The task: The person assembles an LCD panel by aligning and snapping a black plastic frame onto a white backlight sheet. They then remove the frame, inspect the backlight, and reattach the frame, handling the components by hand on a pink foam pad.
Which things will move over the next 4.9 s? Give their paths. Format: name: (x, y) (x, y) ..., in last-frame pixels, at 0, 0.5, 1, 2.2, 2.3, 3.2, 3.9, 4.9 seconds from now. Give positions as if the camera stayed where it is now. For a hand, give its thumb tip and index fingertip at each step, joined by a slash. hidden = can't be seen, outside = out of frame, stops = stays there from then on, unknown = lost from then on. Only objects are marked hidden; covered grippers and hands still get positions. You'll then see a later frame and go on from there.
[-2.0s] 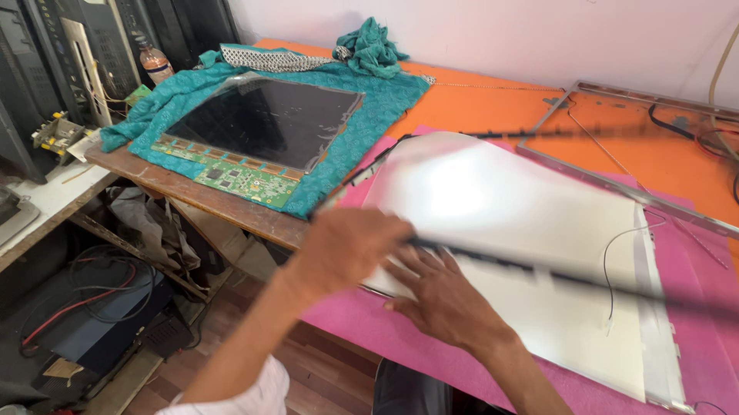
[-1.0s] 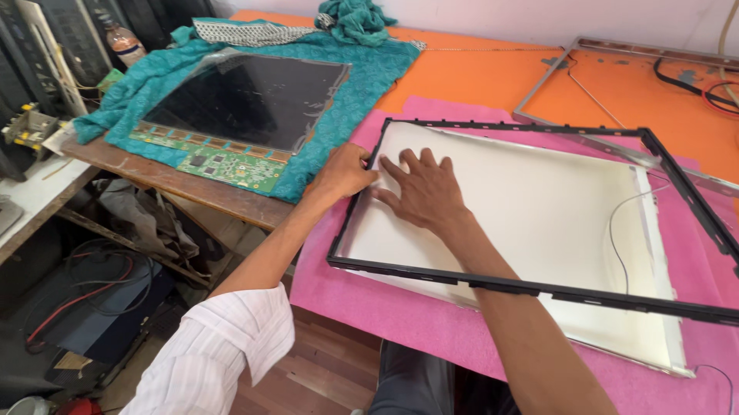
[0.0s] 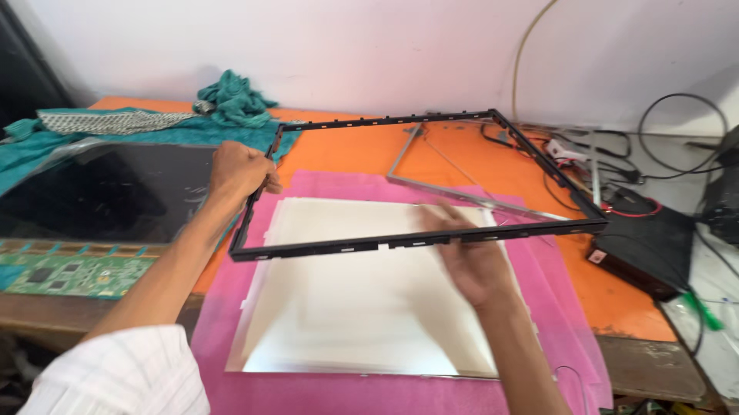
black plastic frame: (404, 175) (445, 139) (428, 152) stops
white backlight sheet stack: (381, 282) (381, 282) (381, 282) (399, 276) (399, 274) (385, 294) stops
thin wire with white connector: (476, 251) (476, 251) (476, 251) (512, 246) (510, 247) (531, 269) (554, 286) (554, 286)
left hand: (271, 166)/(274, 171) (354, 119)/(351, 121) (339, 151)/(321, 124) (286, 298)/(273, 265) (287, 299)/(274, 265) (282, 336)/(258, 280) (280, 319)/(258, 276) (259, 321)/(255, 276)
right hand: (456, 220)/(438, 202) (598, 171)/(576, 167) (520, 184)/(535, 168) (528, 285)/(533, 278) (520, 288)/(529, 278) (575, 315)/(565, 286) (527, 350)/(538, 322) (519, 368)/(533, 336)

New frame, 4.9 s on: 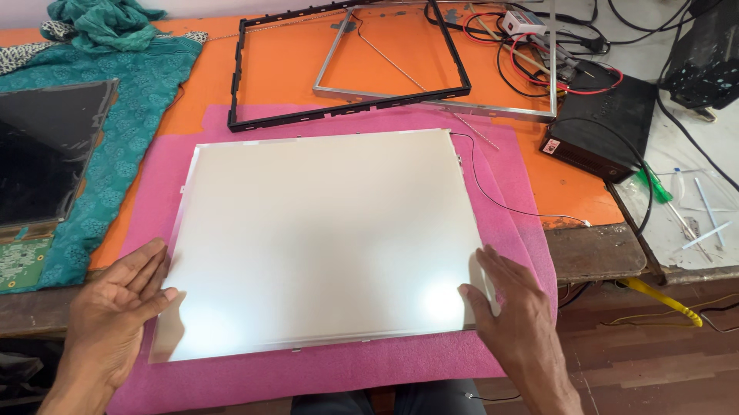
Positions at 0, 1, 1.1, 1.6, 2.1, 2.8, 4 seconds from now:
white backlight sheet stack: (323, 236) (318, 225) (319, 223) (318, 221) (316, 225) stops
left hand: (172, 298)/(157, 248) (188, 355)/(154, 280) (187, 357)/(155, 283) (175, 344)/(156, 290) (159, 342)/(147, 306) (142, 333)/(136, 314) (125, 336)/(128, 317)
right hand: (464, 288)/(479, 252) (480, 324)/(510, 266) (481, 321)/(501, 274) (477, 313)/(492, 283) (480, 311)/(495, 287) (481, 300)/(494, 277) (491, 295)/(502, 263)

